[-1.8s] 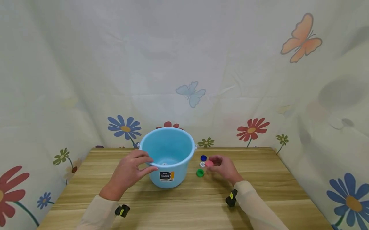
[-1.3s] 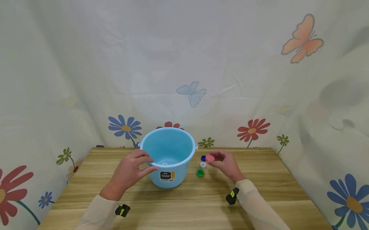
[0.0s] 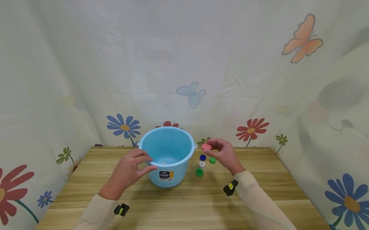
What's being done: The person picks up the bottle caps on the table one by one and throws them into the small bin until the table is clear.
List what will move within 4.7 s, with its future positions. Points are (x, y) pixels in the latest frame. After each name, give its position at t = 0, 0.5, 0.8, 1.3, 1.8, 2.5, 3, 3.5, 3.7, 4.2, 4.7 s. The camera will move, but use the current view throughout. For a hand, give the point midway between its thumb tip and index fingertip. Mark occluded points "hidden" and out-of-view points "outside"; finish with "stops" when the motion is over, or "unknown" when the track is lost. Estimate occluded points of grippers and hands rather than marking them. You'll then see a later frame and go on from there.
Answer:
pink bottle cap: (206, 147) (204, 144) (202, 142) (198, 140) (192, 139) (188, 139) (185, 139) (184, 137) stops
right hand: (201, 146) (199, 143) (197, 141) (193, 139) (187, 138) (184, 138) (181, 138) (180, 137) stops

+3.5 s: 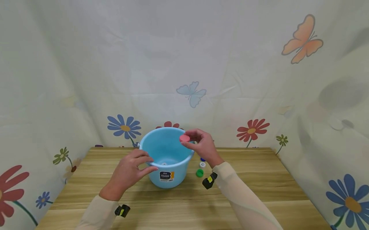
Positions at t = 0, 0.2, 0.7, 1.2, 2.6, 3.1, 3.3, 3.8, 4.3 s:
pink bottle cap: (184, 138) (184, 138) (183, 138) (182, 138) (163, 161) stops
right hand: (180, 137) (179, 137) (179, 137) (178, 137) (183, 136) (186, 135) (188, 136) (192, 137) (195, 140)

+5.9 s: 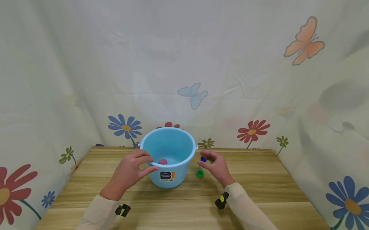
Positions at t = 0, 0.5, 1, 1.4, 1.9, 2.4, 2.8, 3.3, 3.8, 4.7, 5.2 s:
right hand: (195, 156) (195, 159) (195, 163) (195, 164) (196, 165) (195, 168) (195, 169) (195, 170) stops

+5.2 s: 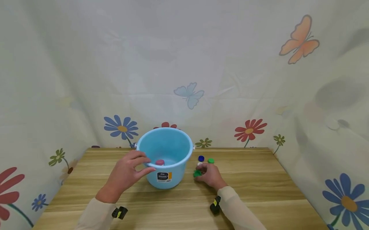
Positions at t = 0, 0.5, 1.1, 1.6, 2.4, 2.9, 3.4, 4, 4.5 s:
green bottle cap: (197, 174) (197, 173) (197, 173) (200, 170) (202, 157) (203, 148) (201, 141) (195, 139) (193, 139)
right hand: (192, 172) (191, 172) (192, 171) (195, 168) (196, 155) (198, 146) (196, 140) (189, 138) (187, 138)

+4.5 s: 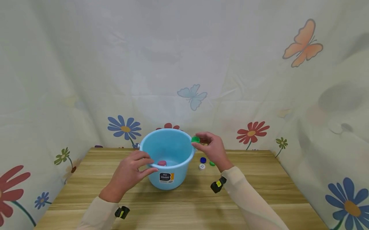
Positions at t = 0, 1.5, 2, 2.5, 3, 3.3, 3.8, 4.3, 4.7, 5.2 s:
green bottle cap: (195, 140) (188, 140) (186, 140) (184, 139) (183, 150) (168, 161) stops
right hand: (190, 139) (183, 139) (181, 139) (179, 138) (179, 138) (179, 138) (182, 137) (187, 138) (190, 140) (195, 141)

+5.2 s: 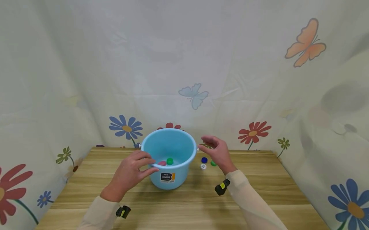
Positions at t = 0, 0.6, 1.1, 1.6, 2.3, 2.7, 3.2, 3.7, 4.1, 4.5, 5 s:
right hand: (196, 141) (202, 143) (205, 145) (208, 148) (208, 153) (208, 155) (208, 158) stops

